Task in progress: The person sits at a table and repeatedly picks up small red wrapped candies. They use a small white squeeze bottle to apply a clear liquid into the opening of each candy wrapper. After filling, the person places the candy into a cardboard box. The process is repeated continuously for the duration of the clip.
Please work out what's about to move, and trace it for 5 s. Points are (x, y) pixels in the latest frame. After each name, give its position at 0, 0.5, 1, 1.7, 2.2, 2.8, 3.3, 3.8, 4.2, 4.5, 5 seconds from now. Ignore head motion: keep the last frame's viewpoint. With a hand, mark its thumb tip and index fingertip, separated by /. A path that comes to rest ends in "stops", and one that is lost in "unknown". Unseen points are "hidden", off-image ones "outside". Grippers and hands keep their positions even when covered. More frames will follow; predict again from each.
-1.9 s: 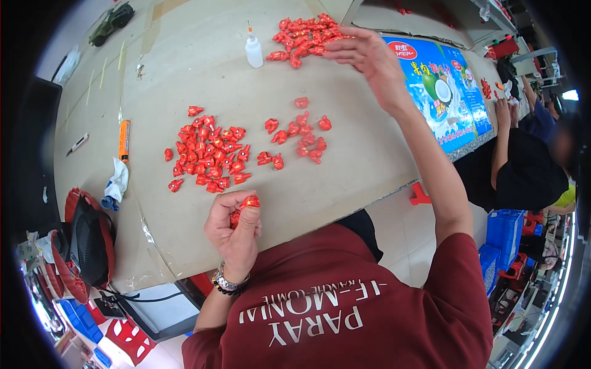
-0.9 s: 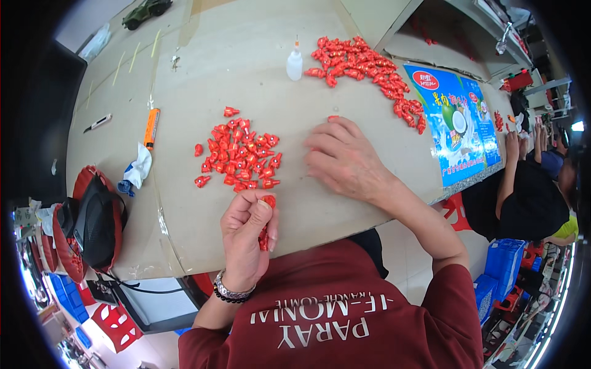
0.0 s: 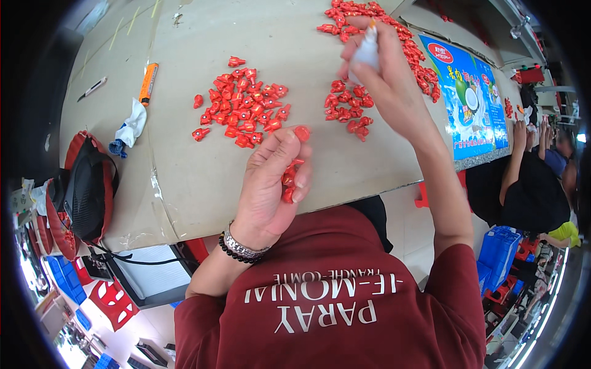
small white squeeze bottle: (366, 57) (395, 129) (386, 141) (381, 142) (383, 142) (387, 141) (389, 143) (386, 146) (408, 110) (362, 108) (330, 129)
handful of red candy-like pieces: (289, 182) (302, 178) (311, 178) (312, 180) (312, 181) (310, 181) (307, 181) (303, 182) (289, 179) (278, 193) (258, 203)
red tapered candy-like piece: (301, 134) (309, 137) (315, 139) (318, 142) (319, 143) (320, 142) (319, 141) (312, 137) (292, 142) (286, 162) (264, 175)
left hand: (285, 136)/(304, 130) (293, 135)/(316, 139) (297, 131)/(324, 144) (301, 134)/(323, 149) (303, 136)/(324, 149) (307, 138)/(322, 144) (308, 140)/(316, 134) (304, 140)/(309, 128) (281, 144)/(294, 137) (273, 160)/(288, 156) (249, 172)/(263, 169)
right hand: (354, 68)/(348, 28) (389, 139)/(400, 118) (376, 153)/(389, 130) (370, 154)/(384, 133) (373, 155)/(387, 133) (376, 154)/(392, 132) (377, 156)/(397, 136) (375, 159)/(394, 139) (383, 118)/(388, 92) (354, 112)/(353, 102) (334, 123)/(325, 115)

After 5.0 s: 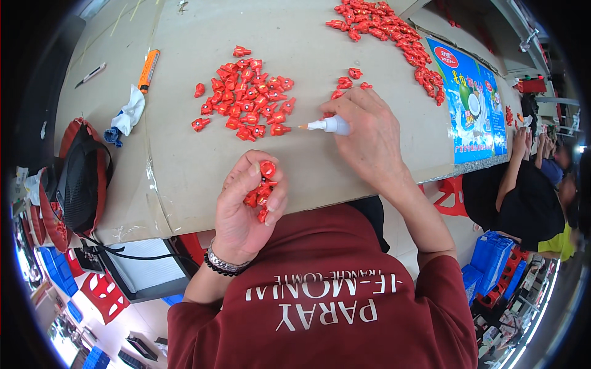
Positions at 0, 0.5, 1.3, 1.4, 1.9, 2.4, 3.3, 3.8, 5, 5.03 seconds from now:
small white squeeze bottle: (336, 125) (367, 133) (385, 136) (385, 136) (374, 150) (354, 154) (376, 159) (373, 166) (444, 118) (441, 120)
handful of red candy-like pieces: (260, 198) (271, 195) (301, 162) (302, 161) (303, 168) (306, 175) (312, 189) (306, 167) (313, 180) (313, 180)
red tapered candy-like piece: (268, 169) (279, 158) (342, 141) (344, 140) (342, 148) (356, 149) (358, 141) (353, 149) (427, 99) (427, 99)
red rounded candy-like piece: hidden (339, 132) (353, 138) (354, 139) (352, 146) (358, 144) (370, 141) (362, 150) (435, 104) (435, 104)
left hand: (252, 166)/(267, 163) (269, 155)/(283, 151) (328, 147)/(327, 143) (327, 149)/(327, 145) (324, 157)/(321, 154) (310, 155)/(302, 156) (326, 141)/(328, 148) (330, 151)/(331, 154) (315, 145)/(336, 128) (315, 144)/(337, 127)
right hand: (340, 120)/(332, 112) (341, 134)/(346, 123) (353, 134)/(354, 138) (351, 135)/(354, 139) (343, 151)/(347, 153) (340, 147)/(342, 154) (343, 157)/(348, 140) (340, 162)/(343, 148) (424, 111)/(432, 92) (421, 115)/(430, 94)

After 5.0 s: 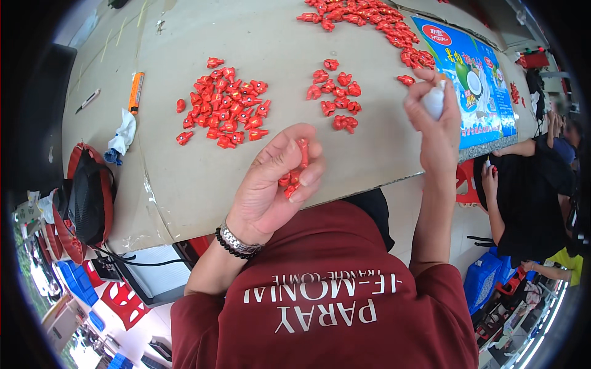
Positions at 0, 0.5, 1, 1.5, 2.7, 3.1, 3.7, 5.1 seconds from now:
small white squeeze bottle: (433, 102) (387, 122) (403, 136) (382, 148) (376, 150) (375, 148) (376, 154) (369, 67)
handful of red candy-like pieces: (290, 182) (289, 191) (288, 188) (291, 183) (292, 184) (291, 185) (289, 190) (272, 203)
red tapered candy-like piece: (303, 149) (304, 149) (303, 148) (304, 149) (306, 147) (306, 147) (303, 146) (284, 167)
left hand: (287, 145)/(311, 124) (299, 152)/(313, 124) (290, 146)/(309, 135) (287, 141)/(307, 144) (289, 144)/(306, 147) (290, 145)/(305, 148) (295, 149)/(295, 136) (273, 166)/(282, 159)
right hand: (409, 99)/(418, 76) (377, 135)/(386, 106) (404, 147)/(415, 122) (377, 162)/(392, 138) (370, 164)/(386, 142) (368, 161)/(383, 139) (369, 168)/(388, 149) (338, 81)/(341, 63)

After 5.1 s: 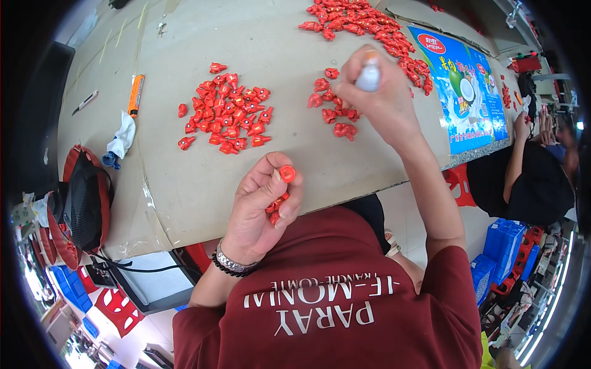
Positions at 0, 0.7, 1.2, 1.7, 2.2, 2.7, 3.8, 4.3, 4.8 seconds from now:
small white squeeze bottle: (368, 77) (361, 94) (365, 136) (376, 154) (367, 162) (357, 170) (354, 168) (369, 149) (361, 173)
handful of red candy-like pieces: (275, 208) (270, 197) (283, 192) (277, 170) (276, 174) (276, 177) (278, 176) (284, 178) (282, 181)
red tapered candy-like piece: (287, 173) (277, 157) (292, 151) (303, 151) (305, 154) (305, 160) (306, 157) (314, 155) (313, 160)
red rounded candy-like piece: hidden (316, 103) (315, 142) (322, 145) (318, 154) (314, 161) (314, 159) (329, 153) (323, 162)
left hand: (277, 173)/(285, 166) (269, 157)/(279, 150) (280, 149)/(296, 145) (295, 154)/(296, 147) (302, 161)/(298, 157) (303, 163)/(298, 165) (305, 160)/(298, 166) (312, 165)/(306, 151) (307, 167)/(304, 158)
right hand: (338, 89)/(342, 72) (323, 107)/(318, 95) (327, 147)/(320, 131) (335, 148)/(334, 132) (324, 160)/(328, 145) (316, 167)/(324, 157) (315, 164)/(324, 155) (332, 156)/(330, 145) (319, 174)/(327, 158)

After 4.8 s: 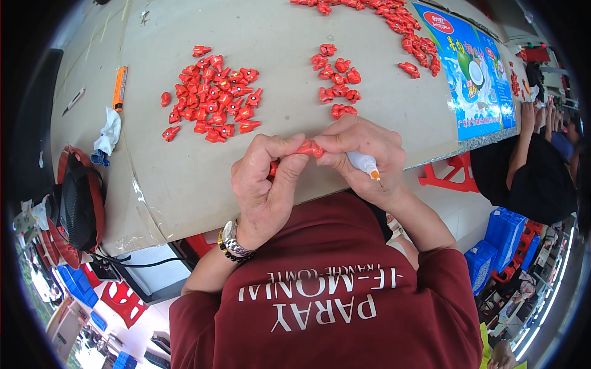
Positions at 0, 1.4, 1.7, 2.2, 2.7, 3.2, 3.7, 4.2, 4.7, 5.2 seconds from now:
small white squeeze bottle: (361, 161) (364, 158) (385, 143) (456, 99) (387, 111) (389, 122) (364, 147) (360, 146) (369, 149) (366, 146)
handful of red candy-like pieces: (273, 170) (269, 167) (268, 160) (282, 176) (284, 168) (280, 177) (284, 181) (284, 182) (281, 179) (280, 179)
red tapered candy-like piece: (306, 148) (306, 150) (314, 133) (421, 83) (426, 85) stops
red rounded candy-like piece: (317, 150) (319, 150) (334, 130) (431, 86) stops
red tapered candy-like piece: hidden hidden hidden (299, 138) (296, 127) (283, 134) (286, 139) (287, 141) (290, 136) (290, 136)
left hand: (301, 154)/(298, 144) (292, 148)/(295, 151) (295, 142)/(294, 120) (290, 133)/(302, 120) (279, 122)/(307, 108) (259, 121)/(292, 137) (262, 125)/(293, 151) (264, 126)/(294, 152) (264, 125)/(291, 142) (266, 129)/(291, 135)
right hand: (314, 162)/(322, 144) (319, 163)/(319, 141) (349, 134)/(353, 117) (442, 94)/(447, 83) (380, 121)/(381, 89) (382, 136)/(400, 108) (351, 161)/(366, 141) (347, 159)/(362, 141) (357, 168)/(375, 145) (352, 163)/(372, 144)

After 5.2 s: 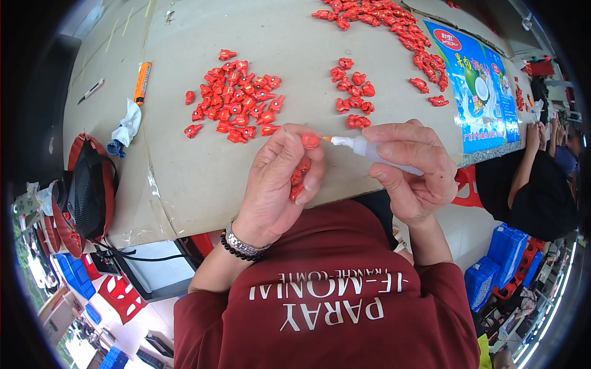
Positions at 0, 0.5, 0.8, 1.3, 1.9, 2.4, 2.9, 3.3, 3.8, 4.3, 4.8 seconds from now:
small white squeeze bottle: (380, 152) (383, 153) (382, 157) (379, 164) (408, 121) (373, 134) (372, 132) (354, 139) (387, 136) (378, 139) (372, 143)
handful of red candy-like pieces: (298, 180) (296, 183) (294, 186) (290, 186) (278, 187) (281, 189) (285, 192) (272, 192) (293, 163) (295, 167) (296, 176)
red tapered candy-like piece: (310, 140) (310, 140) (309, 141) (305, 139) (288, 148) (294, 149) (301, 144) (285, 143) (319, 145) (324, 151) (328, 158)
red rounded candy-like piece: hidden hidden hidden hidden hidden hidden hidden hidden (347, 141) (338, 150) (335, 160)
left hand: (289, 133)/(311, 140) (294, 137)/(307, 131) (296, 139)/(303, 131) (297, 141)/(294, 131) (271, 146)/(287, 136) (275, 146)/(292, 137) (292, 148)/(301, 133) (271, 145)/(283, 134) (314, 150)/(315, 140) (322, 158)/(316, 149) (327, 160)/(322, 156)
right hand: (368, 167)/(386, 150) (369, 166)/(389, 152) (370, 169)/(389, 155) (367, 175)/(388, 160) (376, 121)/(383, 100) (364, 128)/(364, 115) (347, 134)/(356, 124) (346, 137)/(351, 126) (355, 134)/(363, 134) (343, 143)/(352, 139) (338, 152)/(349, 147)

